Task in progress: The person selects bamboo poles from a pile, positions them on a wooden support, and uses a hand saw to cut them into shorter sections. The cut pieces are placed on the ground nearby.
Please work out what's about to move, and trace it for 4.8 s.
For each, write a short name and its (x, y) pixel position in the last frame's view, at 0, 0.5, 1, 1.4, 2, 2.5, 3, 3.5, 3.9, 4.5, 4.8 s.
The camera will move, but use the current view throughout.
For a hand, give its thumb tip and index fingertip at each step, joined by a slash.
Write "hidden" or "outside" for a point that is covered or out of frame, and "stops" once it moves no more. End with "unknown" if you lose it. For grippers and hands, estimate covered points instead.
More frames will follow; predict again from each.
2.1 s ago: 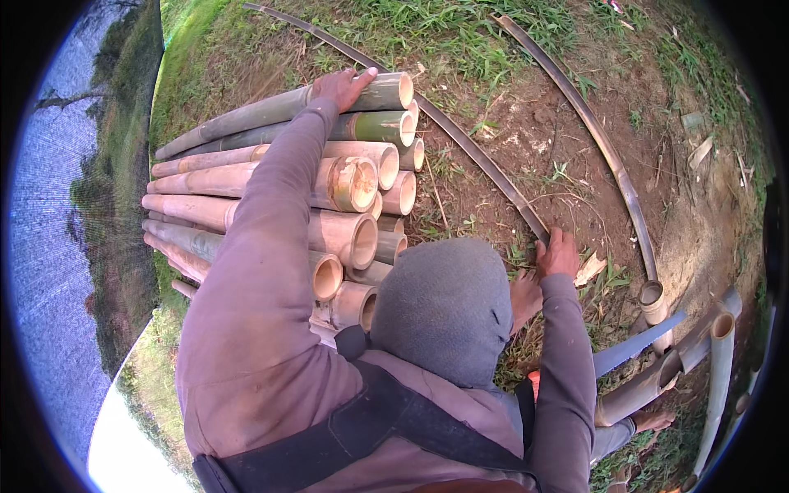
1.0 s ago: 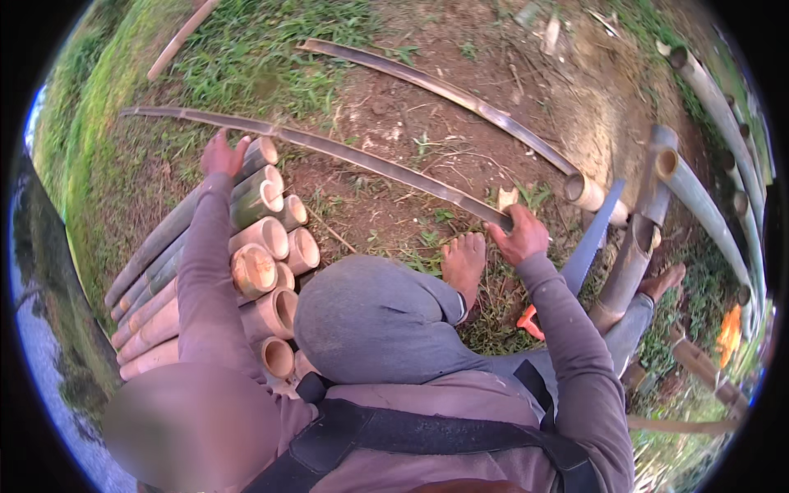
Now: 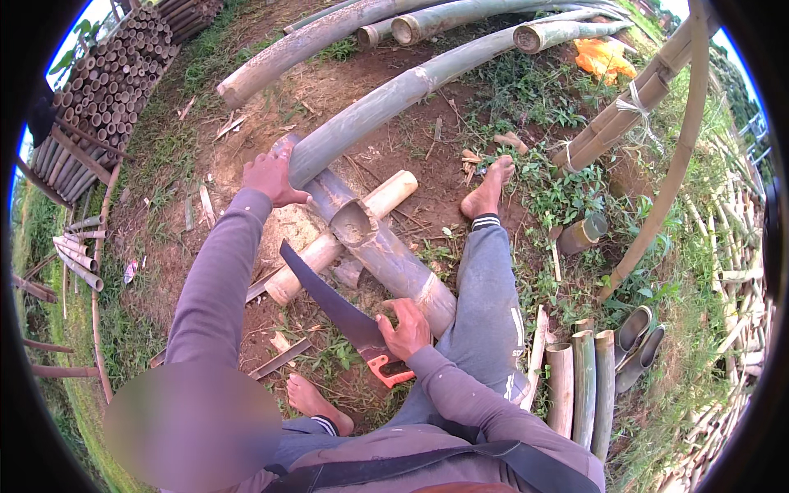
thin split bamboo strip: (274, 364) (274, 364) (274, 364) (274, 364) (274, 364) (274, 364) (274, 364) (274, 364) (274, 364) (186, 400) (186, 424)
long green bamboo pole: (432, 75) (397, 79) (281, 209) (236, 272) (267, 220) (262, 223) (235, 273) (215, 301) (220, 305) (234, 297) (234, 297)
left hand: (305, 201)/(286, 144) (220, 243)/(206, 186) (141, 449)/(111, 428) (149, 413)/(159, 390) (136, 391)/(148, 391) (161, 317)/(178, 315) (154, 358)/(164, 356) (216, 386)/(220, 408) (211, 378)/(218, 400) (217, 387)/(219, 403) (200, 399)/(211, 405)
right hand: (381, 317)/(386, 305) (387, 313)/(392, 305) (361, 133)/(334, 135) (188, 303)/(193, 302) (351, 277)/(354, 257) (318, 246)/(305, 215) (287, 219)/(248, 202) (252, 273)/(208, 257) (257, 284)/(214, 264) (279, 343)/(252, 327) (306, 374)/(289, 353)

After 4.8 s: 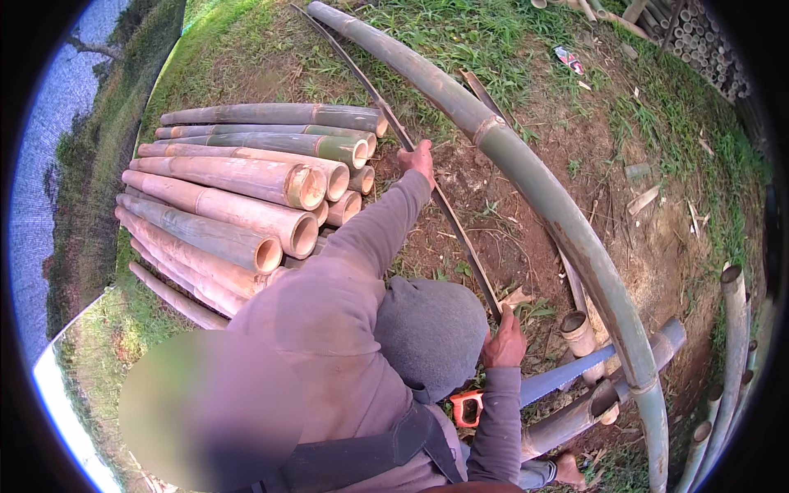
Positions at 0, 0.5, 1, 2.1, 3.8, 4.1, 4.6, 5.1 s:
thin split bamboo strip: (404, 138) (409, 160) (425, 161) (608, 310) (550, 238) (556, 253) (557, 244) (553, 243)
hand saw with orange handle: (528, 389) (528, 389) (528, 389) (528, 389) (513, 454) (555, 488) (594, 426) (602, 416)
left hand: (423, 140)/(415, 150) (448, 178)/(455, 178) (480, 201)/(487, 201) (563, 266)/(583, 257) (566, 235)/(582, 228) (569, 251)/(588, 243) stops
right hand: (481, 324)/(505, 306) (529, 346)/(551, 330) (560, 366)/(580, 351) (615, 353)/(636, 343) (453, 468)/(461, 467) outside (536, 452)/(546, 451) (540, 447)/(546, 445)

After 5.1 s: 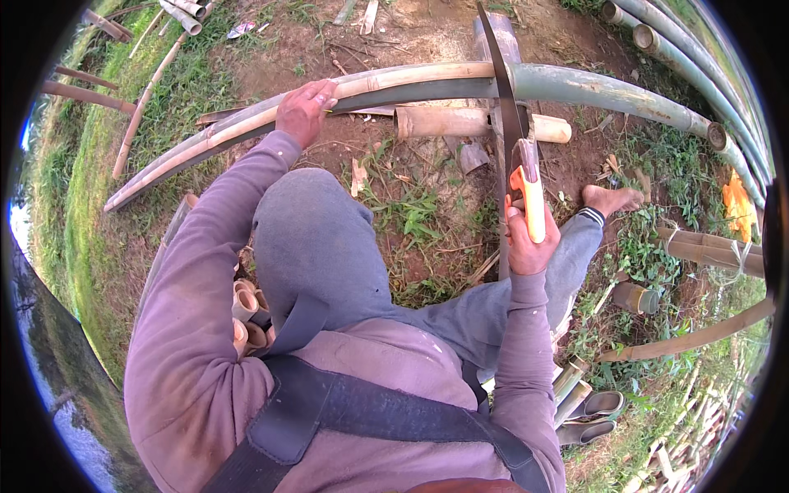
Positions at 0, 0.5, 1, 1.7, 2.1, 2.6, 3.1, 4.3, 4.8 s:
thin split bamboo strip: (269, 117) (267, 114) (262, 142) (282, 161) stops
long green bamboo pole: (392, 94) (392, 94) (392, 94) (401, 103) (398, 115) (397, 117) (397, 116) (401, 128) (397, 110)
hand saw with orange handle: (515, 133) (513, 124) (513, 123) (505, 162) (500, 169) (503, 163) (505, 204) (506, 140) (500, 138)
left hand: (331, 102)/(334, 84) (331, 97)/(335, 79) (328, 136)/(330, 116) (339, 134)/(351, 90) (342, 141)/(351, 101) (342, 142)/(351, 102) (340, 144)/(348, 102) (336, 152)/(350, 109) (338, 145)/(345, 93)
right hand: (511, 218)/(514, 210) (513, 200)/(513, 197) (512, 197)/(511, 196) (497, 235)/(509, 227) (505, 244)/(525, 221) (511, 240)/(527, 221) (504, 286)/(521, 265) (519, 204)/(535, 186) (509, 193)/(528, 171)

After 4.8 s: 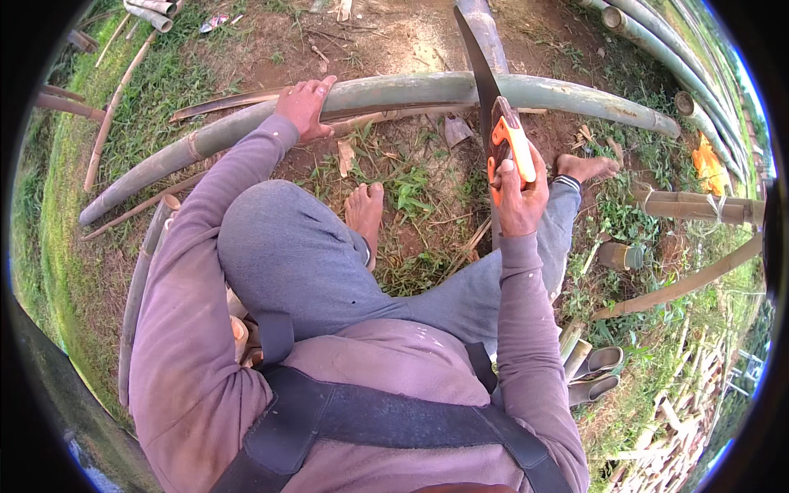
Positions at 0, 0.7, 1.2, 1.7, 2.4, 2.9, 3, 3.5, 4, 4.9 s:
long green bamboo pole: (382, 92) (372, 102) (375, 99) (370, 99) (376, 94) (372, 99) (373, 98) (368, 94) (367, 98) (360, 102)
hand saw with orange handle: (494, 108) (501, 182) (508, 183) (501, 163) (491, 100) (507, 154) (498, 126) (492, 89) (490, 82) (512, 178)
left hand: (326, 129)/(332, 77) (309, 134)/(311, 92) (308, 133)/(313, 90) (308, 131)/(311, 90) (312, 127)/(319, 85) (310, 131)/(313, 89) (315, 130)/(316, 86) (426, 118)/(417, 72) (422, 112)/(420, 77) (417, 114)/(410, 82)
right hand: (506, 158)/(520, 139) (510, 259)/(527, 237) (524, 264)/(539, 242) (517, 244)/(531, 225) (516, 128)/(526, 121) (534, 227)/(545, 205) (527, 187)/(535, 171) (509, 126)/(517, 118) (513, 118)/(524, 111) (533, 255)/(534, 254)

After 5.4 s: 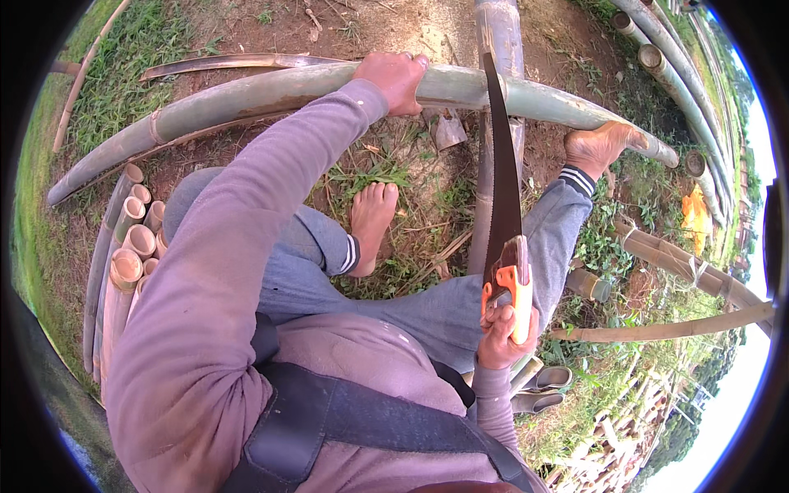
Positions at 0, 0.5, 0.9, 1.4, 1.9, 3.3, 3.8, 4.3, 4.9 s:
hand saw with orange handle: (505, 212) (502, 205) (497, 133) (500, 119) (502, 116) (502, 93) (509, 94) (505, 78) (502, 116)
left hand: (416, 106)/(415, 66) (414, 105)/(410, 66) (406, 100)/(398, 64) (412, 102)/(409, 59) (412, 101)/(405, 64) (417, 106)/(417, 67) (414, 99)/(414, 65) (417, 106)/(417, 70) (406, 95)/(404, 60)
right hand: (510, 305)/(508, 302) (504, 289)/(504, 288) (506, 201)/(505, 207) (508, 184)/(508, 188) (513, 179)/(512, 185) (515, 143)/(514, 151) (536, 142)/(536, 143) (534, 122)/(534, 128) (521, 185)/(520, 188)

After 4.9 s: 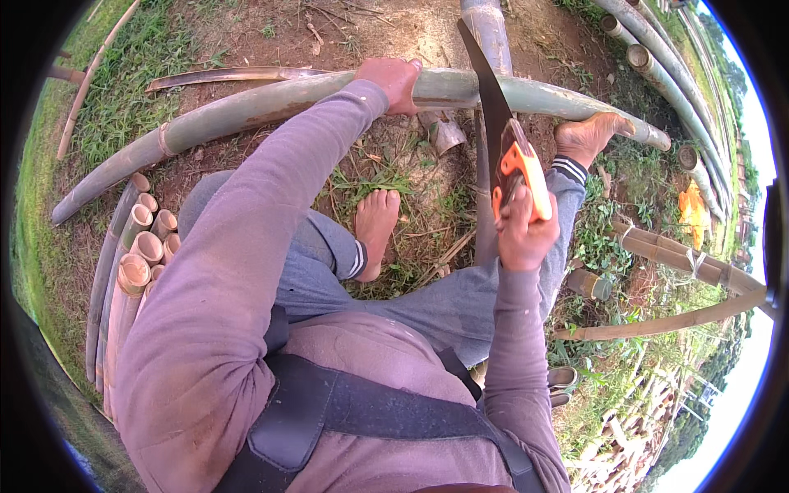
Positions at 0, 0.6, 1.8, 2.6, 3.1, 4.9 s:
hand saw with orange handle: (501, 123) (502, 158) (493, 110) (494, 151) (496, 168) (498, 168)
left hand: (410, 105)/(408, 72) (415, 108)/(413, 75) (409, 111)/(411, 72) (408, 123)/(406, 84) (408, 120)/(405, 81) (410, 116)/(406, 79)
right hand: (520, 188)/(519, 191) (512, 227)/(514, 226) (504, 170)/(507, 174) (501, 219)/(501, 223) (501, 243)/(502, 240) (512, 227)/(515, 228)

